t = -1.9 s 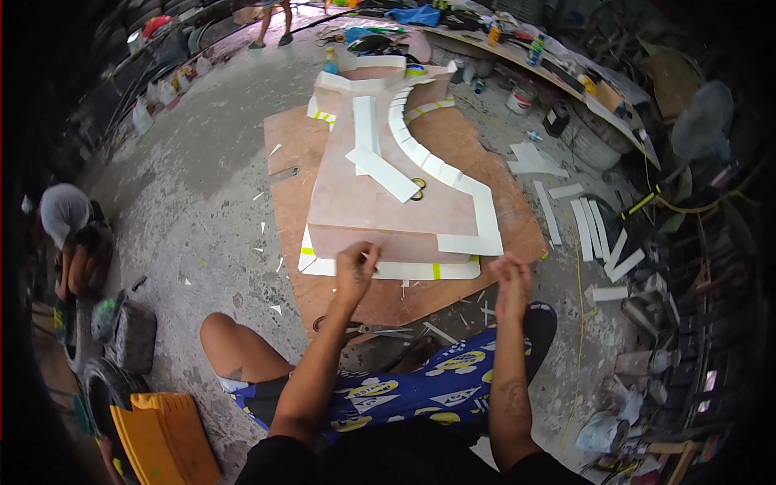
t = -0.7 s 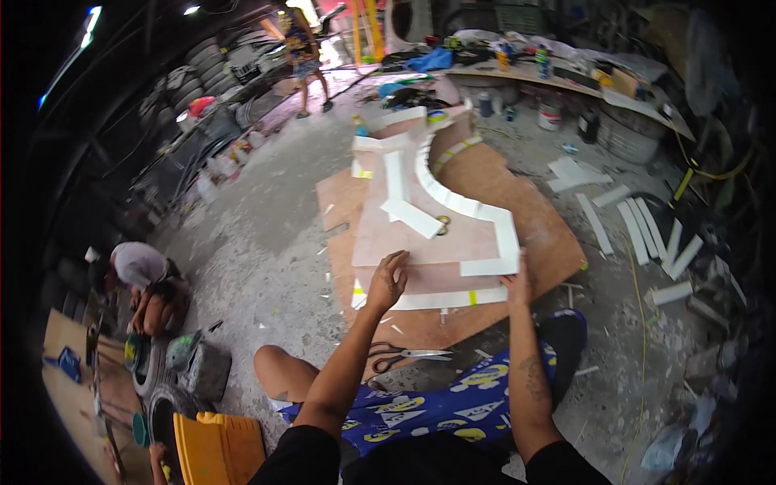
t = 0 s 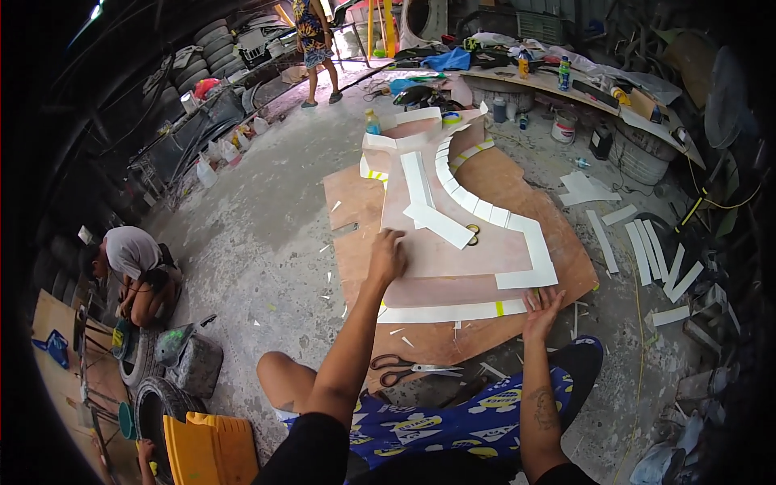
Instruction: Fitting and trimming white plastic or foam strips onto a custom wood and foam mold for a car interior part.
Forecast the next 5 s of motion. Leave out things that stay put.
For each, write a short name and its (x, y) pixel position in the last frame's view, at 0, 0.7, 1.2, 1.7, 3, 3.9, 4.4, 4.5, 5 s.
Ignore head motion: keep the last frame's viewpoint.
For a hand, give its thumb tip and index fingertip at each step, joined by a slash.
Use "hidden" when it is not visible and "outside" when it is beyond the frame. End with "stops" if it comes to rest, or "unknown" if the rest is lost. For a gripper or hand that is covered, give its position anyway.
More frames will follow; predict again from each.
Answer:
wide white plastic strip: (439, 224) (443, 243) (456, 325) (439, 322) (454, 298) stops
left hand: (399, 245)/(398, 229) (440, 264)/(456, 223) (435, 329)/(427, 298) (398, 314)/(397, 306) (413, 289)/(409, 287) stops
right hand: (564, 293)/(550, 284) (545, 310)/(538, 310) (489, 317)/(484, 318) (475, 315)/(473, 314) (492, 295)/(494, 292) stops

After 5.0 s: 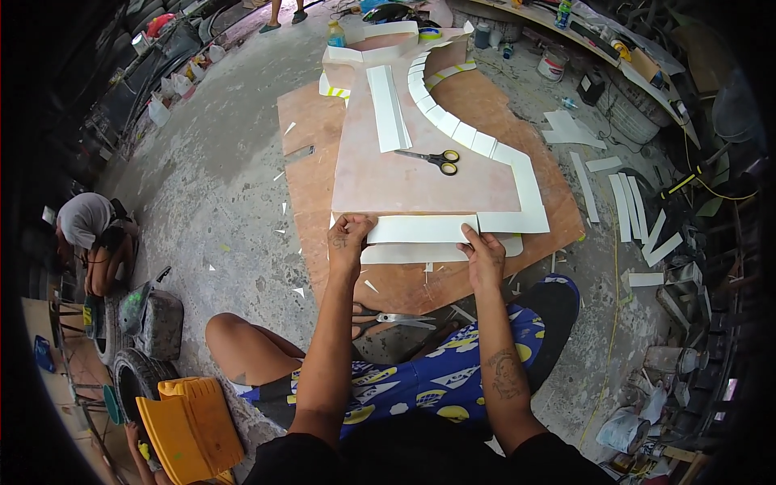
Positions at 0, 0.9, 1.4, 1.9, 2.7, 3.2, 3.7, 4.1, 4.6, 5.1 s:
wide white plastic strip: (421, 229) (421, 289) (458, 294) (421, 305) (415, 320) (421, 322) (418, 323) (427, 334) (423, 336) (413, 329)
large dark-handled scissors: (383, 319) (383, 319) (366, 327) (305, 220) (312, 223) stops
left hand: (374, 218)/(365, 219) (372, 294)/(370, 283) (364, 336)/(374, 318) (310, 224)/(301, 221) (415, 338)/(412, 303) (414, 335)/(411, 309) (428, 324)/(428, 301) (421, 334)/(423, 314) (426, 308)/(426, 304) (423, 290)/(430, 295)
right hand: (467, 228)/(472, 223) (456, 273)/(456, 266) (488, 282)/(489, 274) (451, 297)/(450, 293) (438, 317)/(436, 299) (451, 315)/(446, 298) (445, 318)/(440, 301) (454, 323)/(448, 305) (440, 311)/(443, 306) (436, 301)/(441, 294)

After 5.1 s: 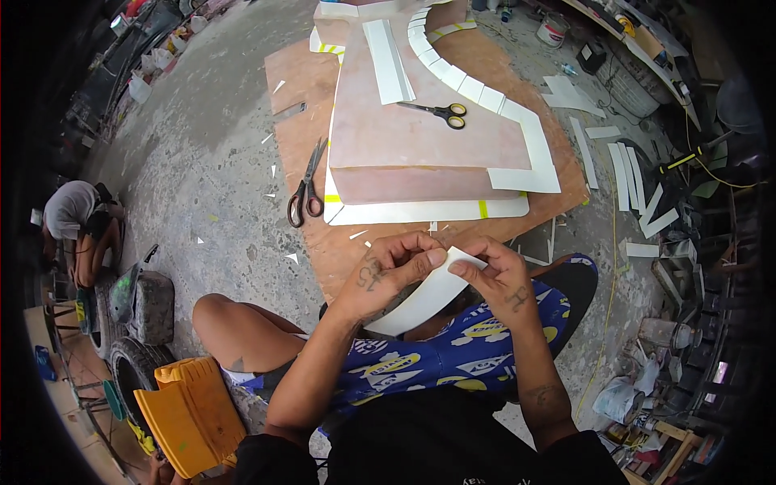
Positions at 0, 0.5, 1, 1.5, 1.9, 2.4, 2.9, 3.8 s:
wide white plastic strip: (428, 297) (425, 311) (435, 308) (448, 294) (445, 302) (448, 300) stops
left hand: (439, 254)/(445, 259) (446, 260)/(451, 269) (440, 271)/(441, 274) (432, 273)/(438, 275) (433, 285)/(436, 290) (433, 290)/(436, 289) (426, 290)/(434, 291) (426, 309)/(431, 308)
right hand: (452, 265)/(456, 258) (459, 275)/(456, 251) (453, 275)/(460, 247) (456, 264)/(469, 232) (449, 290)/(448, 275) (450, 288)/(450, 275) (445, 296)/(445, 279) (445, 304)/(445, 283)

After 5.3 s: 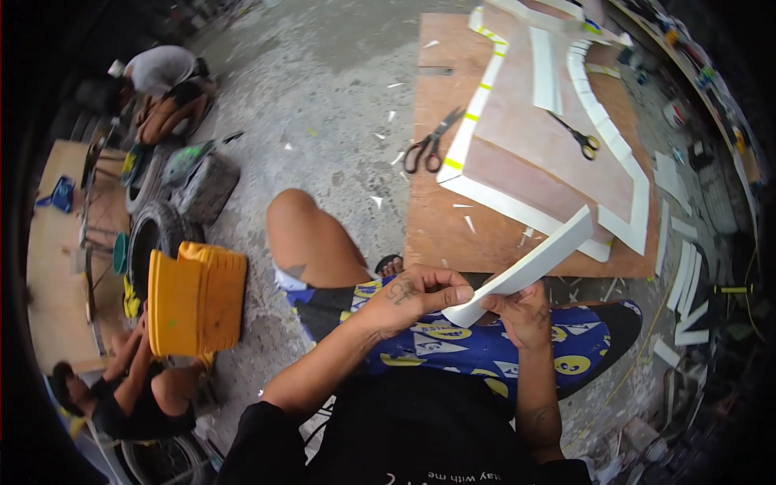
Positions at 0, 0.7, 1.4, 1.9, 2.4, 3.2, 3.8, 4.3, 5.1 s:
wide white plastic strip: (519, 273) (401, 274) (338, 308) (310, 320) (329, 316) (363, 325) (369, 311) (386, 308) (388, 296)
left hand: (466, 292)/(467, 298) (338, 306)/(327, 282) (321, 310)/(318, 296) (298, 320)/(296, 309) (315, 313)/(315, 298) (340, 320)/(338, 303) (337, 317)/(337, 300) (387, 300)/(388, 278) (374, 301)/(373, 279)
right hand: (483, 298)/(490, 280) (375, 284)/(374, 267) (367, 308)/(356, 285) (326, 312)/(318, 298) (328, 309)/(322, 297) (384, 314)/(373, 293) (410, 299)/(396, 278) (416, 285)/(402, 266) (424, 294)/(414, 267)

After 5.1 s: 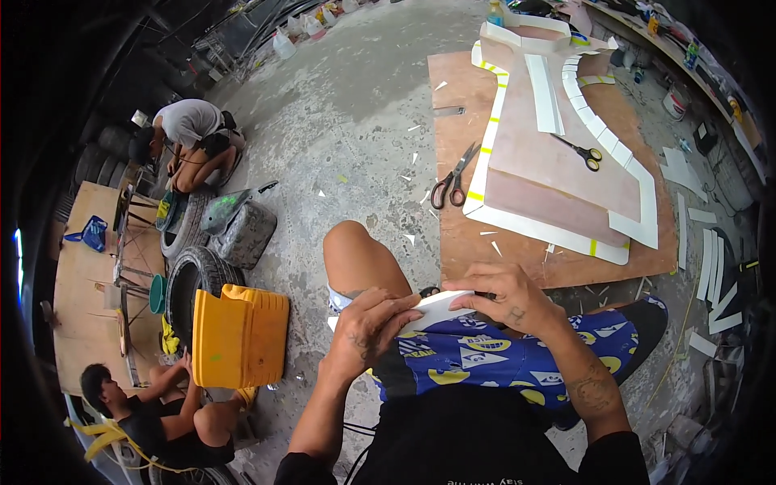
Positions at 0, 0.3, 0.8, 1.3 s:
wide white plastic strip: (427, 312) (422, 305) (440, 298) (438, 309)
right hand: (457, 307)/(447, 285) (467, 296)/(458, 278) (476, 288)/(469, 274) (471, 293)/(461, 282)

